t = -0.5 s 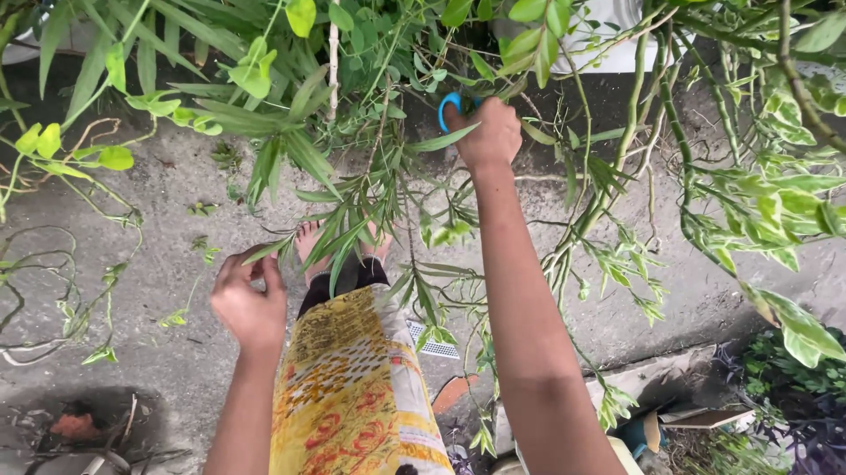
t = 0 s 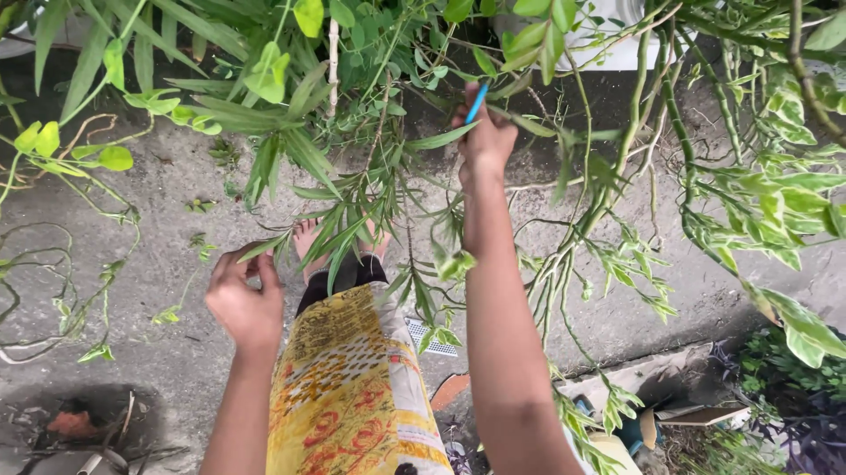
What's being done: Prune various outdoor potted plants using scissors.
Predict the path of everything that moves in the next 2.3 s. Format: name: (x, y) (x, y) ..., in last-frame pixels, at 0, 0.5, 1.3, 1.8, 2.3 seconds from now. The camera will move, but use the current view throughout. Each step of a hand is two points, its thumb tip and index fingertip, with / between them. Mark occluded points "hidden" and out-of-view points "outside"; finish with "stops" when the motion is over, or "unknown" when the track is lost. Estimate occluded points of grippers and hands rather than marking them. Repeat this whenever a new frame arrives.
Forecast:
blue-handled scissors: (476, 103) (550, 306) (681, 459) outside hidden
left hand: (262, 254)/(261, 246) (255, 258)/(255, 249) (216, 304)/(186, 272) outside unknown
right hand: (467, 89)/(456, 96) (549, 292)/(541, 291) (712, 462)/(659, 443) outside unknown

